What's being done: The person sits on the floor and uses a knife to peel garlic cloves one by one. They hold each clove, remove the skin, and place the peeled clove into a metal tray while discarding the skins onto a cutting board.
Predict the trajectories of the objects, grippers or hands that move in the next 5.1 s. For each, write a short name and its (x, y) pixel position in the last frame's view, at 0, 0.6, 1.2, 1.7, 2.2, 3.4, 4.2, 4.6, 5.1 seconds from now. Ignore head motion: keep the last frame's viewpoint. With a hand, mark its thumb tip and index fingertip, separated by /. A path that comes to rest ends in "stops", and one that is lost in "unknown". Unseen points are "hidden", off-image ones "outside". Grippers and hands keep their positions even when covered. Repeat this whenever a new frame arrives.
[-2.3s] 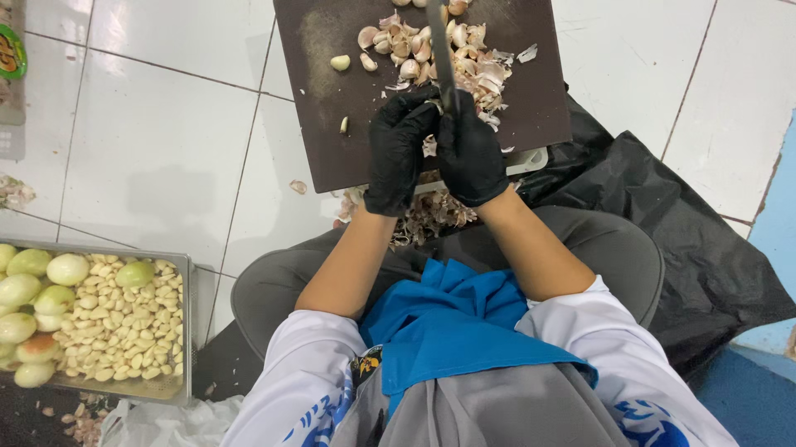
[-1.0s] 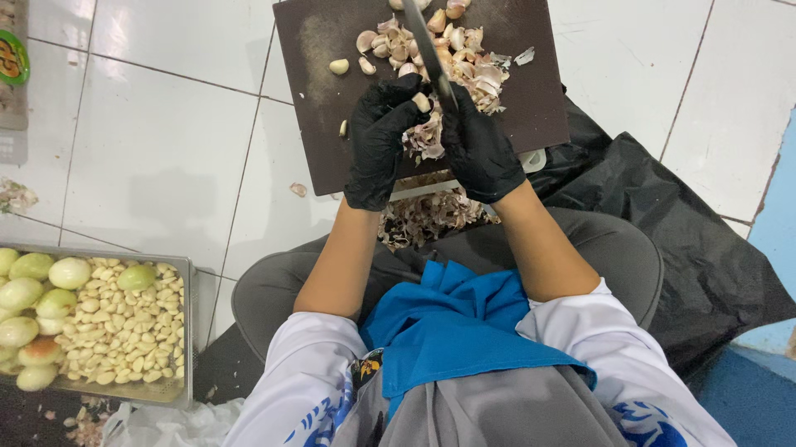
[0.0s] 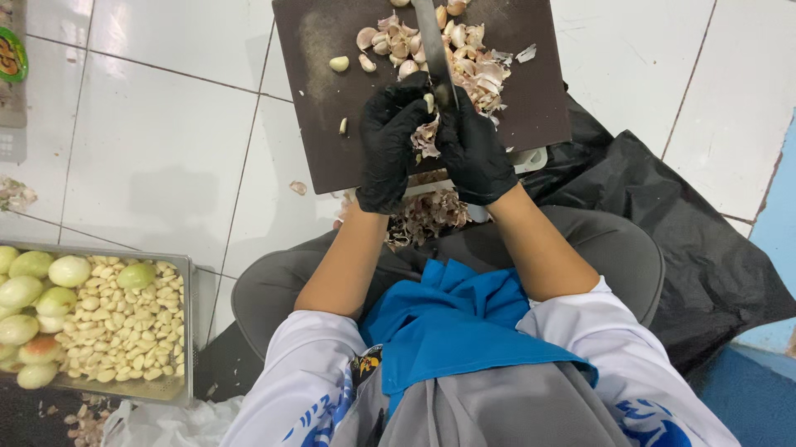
long knife with white handle: (439, 70) (439, 70) (421, 76) (438, 63) (448, 68) (449, 70) (423, 74) (463, 65) (436, 68)
slim garlic clove: (429, 102) (426, 99) (415, 95) (410, 95) hidden (361, 92) stops
garlic clove: (367, 62) (367, 62) (367, 62) (367, 62) hidden (438, 111) (431, 102) stops
left hand: (423, 105)/(421, 84) (424, 108)/(420, 85) (414, 103)/(413, 82) (402, 100)/(403, 81) (370, 97)/(371, 59) (425, 112)/(432, 100) (426, 110)/(429, 97) (424, 108)/(427, 86) (429, 108)/(432, 87)
right hand: (441, 117)/(440, 88) (440, 119)/(438, 85) (436, 129)/(433, 92) (439, 110)/(433, 90) (449, 104)/(457, 95) (449, 108)/(445, 104) (438, 120)/(436, 102) (458, 97)/(455, 96) (443, 116)/(445, 85)

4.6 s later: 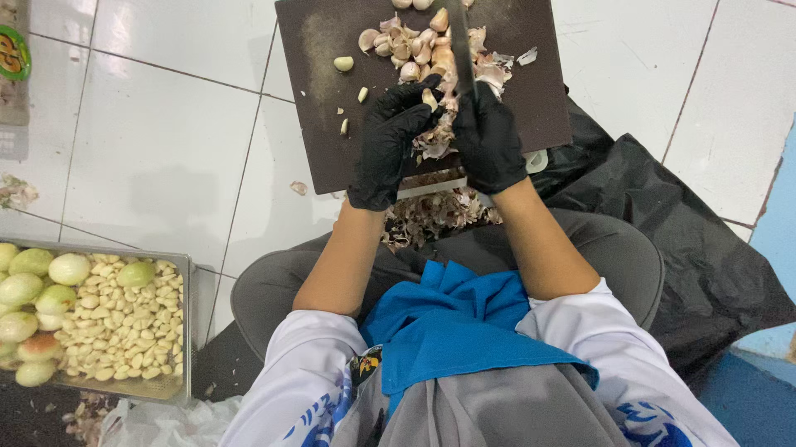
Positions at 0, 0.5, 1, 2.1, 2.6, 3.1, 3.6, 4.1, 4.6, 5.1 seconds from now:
long knife with white handle: (464, 68) (437, 71) (444, 71) (471, 70) (482, 69) (432, 69) (438, 71) (454, 69) (456, 69) (436, 71)
garlic clove: (429, 99) (432, 98) (432, 99) (441, 102) (426, 100) (425, 93) (421, 95) (380, 103) (342, 111) (342, 111)
plump garlic clove: (409, 72) (409, 72) (409, 72) (409, 72) (409, 72) (409, 72) (409, 72) (409, 72) (404, 99) (419, 95)
left hand: (426, 110)/(428, 88) (430, 110)/(433, 90) (423, 104)/(424, 85) (438, 115)/(435, 91) (423, 109)/(429, 81) (425, 104)/(423, 81) (416, 96)/(415, 73) (357, 91)/(352, 64) (404, 101)/(408, 80) (419, 105)/(414, 85)
right hand: (459, 99)/(456, 98) (444, 119)/(446, 88) (451, 117)/(450, 88) (460, 96)/(453, 93) (476, 84)/(462, 78) (442, 120)/(442, 86) (443, 115)/(443, 88) (458, 102)/(459, 87) (458, 105)/(462, 71) (443, 120)/(446, 81)

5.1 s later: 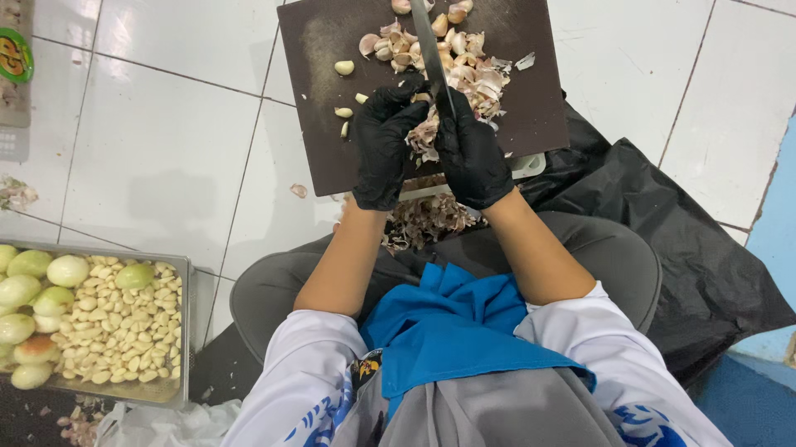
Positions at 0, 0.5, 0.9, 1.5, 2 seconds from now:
long knife with white handle: (437, 75) (457, 77) (469, 83) (498, 79) (428, 79)
plump garlic clove: (420, 98) (441, 112) (446, 109) (420, 104) (425, 103)
left hand: (420, 109)/(415, 89) (440, 122)/(436, 109) (443, 112)/(441, 83) (415, 100)/(422, 78) (432, 108)/(427, 82)
right hand: (444, 123)/(447, 85) (453, 115)/(449, 109) (461, 103)/(449, 109) (492, 89)/(475, 94) (443, 132)/(447, 87)

